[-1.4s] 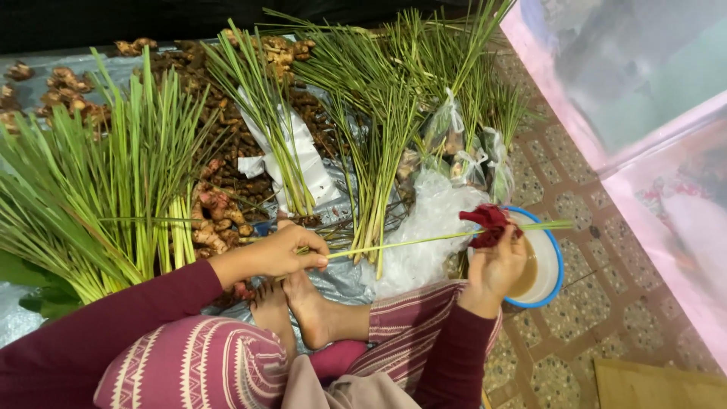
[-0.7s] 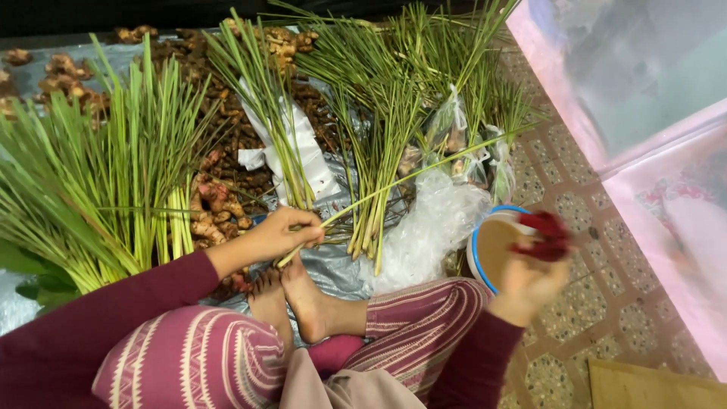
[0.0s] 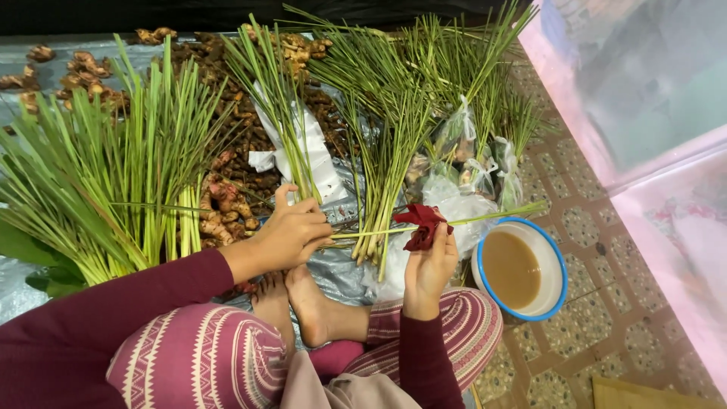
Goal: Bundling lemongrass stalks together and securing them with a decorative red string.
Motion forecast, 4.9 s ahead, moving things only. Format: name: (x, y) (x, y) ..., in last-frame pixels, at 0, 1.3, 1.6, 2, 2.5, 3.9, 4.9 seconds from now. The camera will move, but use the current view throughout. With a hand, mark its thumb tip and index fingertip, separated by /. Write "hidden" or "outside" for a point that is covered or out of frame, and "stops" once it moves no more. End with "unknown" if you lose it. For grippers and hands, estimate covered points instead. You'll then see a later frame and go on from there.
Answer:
red cloth: (424, 225) (520, 237) (528, 240) (504, 244) (427, 203) (357, 221) (325, 283)
lemongrass stalk: (418, 227) (419, 237) (415, 239) (419, 172) (432, 200) (455, 183) (299, 119)
left hand: (335, 234)/(322, 236) (336, 237)/(319, 238) (337, 238)/(323, 240) (334, 219)/(328, 221) (340, 232)/(334, 233) (326, 218)/(319, 228) (301, 196)/(300, 198)
right hand: (445, 225)/(439, 216) (548, 240)/(544, 236) (561, 244)/(552, 241) (528, 247)/(518, 231) (456, 200)/(444, 194) (360, 216)/(355, 216) (317, 279)/(317, 277)

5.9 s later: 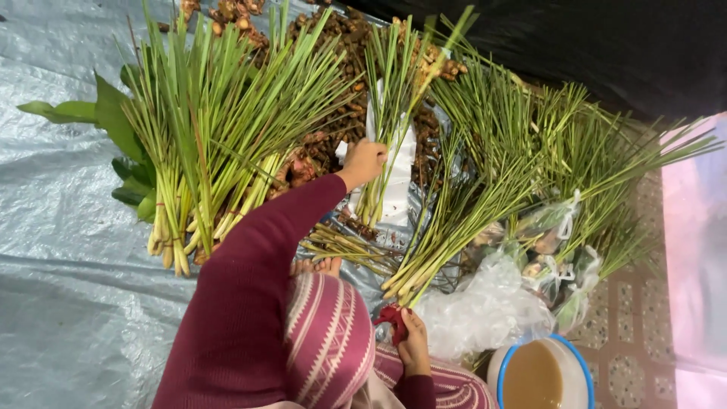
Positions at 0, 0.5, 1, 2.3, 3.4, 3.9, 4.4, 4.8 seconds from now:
red cloth: (392, 323) (394, 320) (394, 315) (458, 294) (429, 296) (403, 314) (402, 311) (387, 317)
lemongrass stalk: hidden hidden hidden (524, 275) (517, 303) (540, 248) (531, 213) (515, 208)
left hand: (378, 159)/(381, 165) (378, 156)/(374, 162) (405, 164)/(407, 154) (417, 298)/(417, 289) (409, 294)/(397, 289) (442, 309)/(445, 302) (457, 290)/(443, 289) (456, 281)/(442, 280)
right hand: (405, 311)/(397, 310) (406, 308)/(397, 305) (407, 303)/(402, 305) (483, 292)/(476, 288) (442, 307)/(440, 290) (418, 311)/(416, 305) (419, 302)/(403, 306) (403, 315)/(390, 313)

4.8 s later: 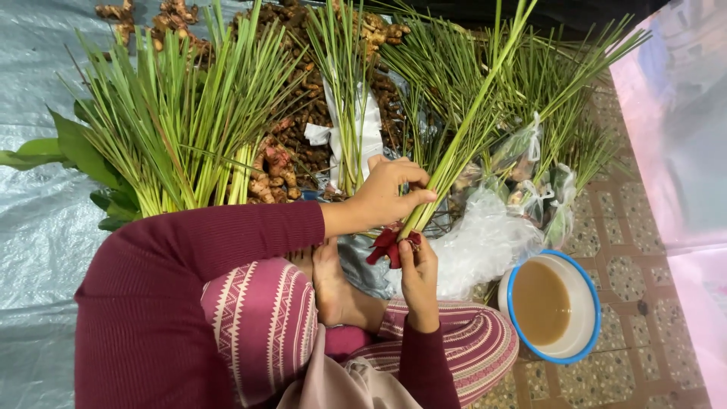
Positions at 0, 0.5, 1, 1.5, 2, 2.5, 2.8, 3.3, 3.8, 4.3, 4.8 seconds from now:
red cloth: (390, 245) (409, 227) (389, 243) (400, 243) (386, 255) (401, 244) (391, 259) (393, 247) (395, 235) (399, 235) (396, 241)
lemongrass stalk: (471, 114) (487, 101) (464, 103) (472, 102) (449, 102) (483, 107) (473, 111) (489, 103) (468, 98) (458, 98) (490, 95)
left hand: (439, 193)/(427, 198) (433, 203)/(420, 202) (430, 187)/(421, 195) (437, 206)/(432, 217) (427, 183)/(422, 192) (441, 207)/(429, 209) (436, 204)/(430, 211) (432, 212)/(421, 211) (430, 195)/(417, 195) (426, 187)/(412, 190) (426, 205)/(415, 204)
right hand: (403, 240)/(392, 242) (408, 213)/(409, 217) (397, 235)/(390, 238) (420, 226)/(405, 224) (407, 241)/(391, 240) (423, 226)/(404, 225) (420, 243)/(397, 244) (409, 232)/(395, 239) (402, 221)/(398, 218) (386, 227)/(400, 221) (410, 213)/(404, 226)

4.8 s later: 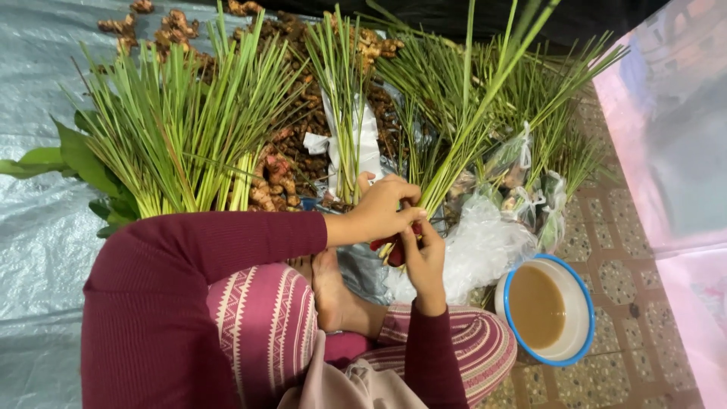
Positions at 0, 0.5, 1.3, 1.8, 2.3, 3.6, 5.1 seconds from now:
red cloth: (395, 247) (408, 246) (395, 245) (432, 223) (426, 229) (454, 243) (447, 242)
lemongrass stalk: (483, 108) (474, 115) (515, 129) (551, 190) (553, 220) (534, 250) (556, 230)
left hand: (423, 213)/(412, 212) (424, 211)/(413, 216) (428, 218)/(420, 215) (414, 199)/(407, 205) (416, 235)/(408, 241) (418, 252)/(406, 245) (419, 255)/(419, 252)
right hand: (408, 219)/(402, 232) (420, 247)/(414, 219) (397, 239)/(396, 226) (458, 225)/(450, 217) (447, 237)/(438, 228) (471, 247)/(468, 236) (462, 246)/(460, 237)

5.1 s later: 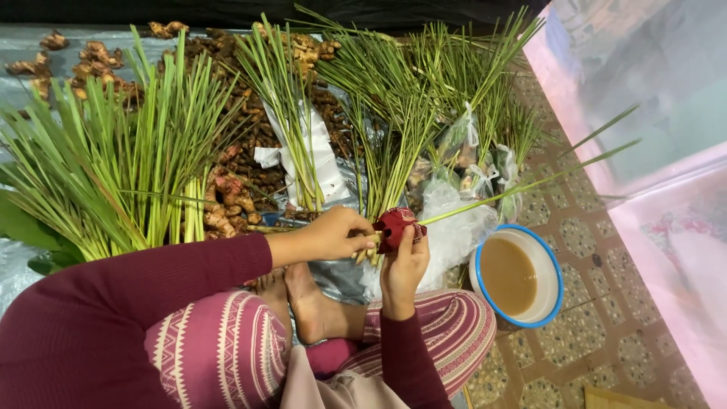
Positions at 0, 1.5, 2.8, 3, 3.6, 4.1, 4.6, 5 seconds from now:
red cloth: (398, 228) (416, 216) (411, 212) (425, 212) (461, 220) (506, 221) (551, 225) (582, 236)
lemongrass stalk: (494, 199) (468, 208) (430, 207) (434, 215) (454, 221) (458, 231) (460, 238) (412, 227)
left hand: (372, 247)/(372, 244) (361, 244)/(360, 236) (339, 256)/(340, 252) (343, 258)/(345, 257) (341, 258)/(344, 255) (341, 255)/(348, 257) (341, 256)/(348, 261) (321, 250)/(324, 257)
right hand: (412, 230)/(409, 222) (445, 211)/(435, 206) (436, 203)/(427, 200) (453, 203)/(441, 202) (487, 218)/(477, 214) (540, 220)/(525, 220) (588, 226)/(575, 226) (619, 242)/(611, 241)

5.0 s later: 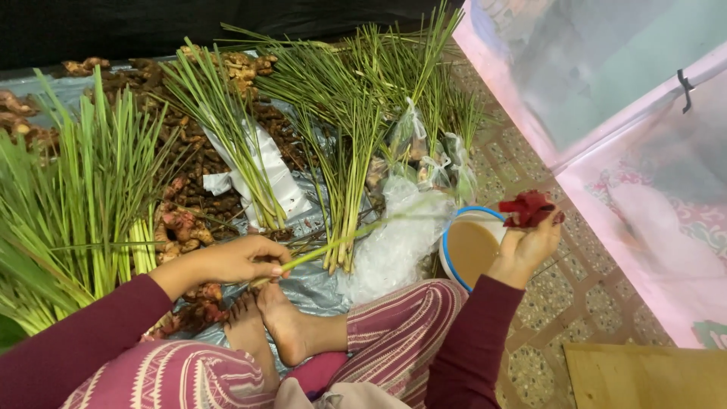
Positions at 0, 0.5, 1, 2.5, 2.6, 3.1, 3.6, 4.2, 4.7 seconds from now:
red cloth: (527, 209) (403, 214) (354, 220) (425, 214) (433, 213) (463, 204) (477, 219) (402, 221) (406, 215)
lemongrass stalk: (369, 228) (383, 201) (377, 209) (378, 227) (379, 227) (372, 230) (384, 212) (362, 202) (381, 215)
left hand: (281, 269)/(286, 275) (288, 263)/(296, 268) (298, 265)/(299, 253) (291, 261)/(283, 265) (288, 262)/(281, 263) (287, 259)/(280, 261) (281, 255)/(275, 249) (284, 231)/(270, 233) (286, 230)/(279, 229)
right hand: (559, 209)/(552, 208) (427, 221)/(415, 198) (361, 221)/(363, 205) (442, 207)/(441, 204) (450, 210)/(450, 207) (484, 197)/(482, 195) (502, 220)/(497, 217) (405, 226)/(412, 209) (421, 217)/(418, 202)

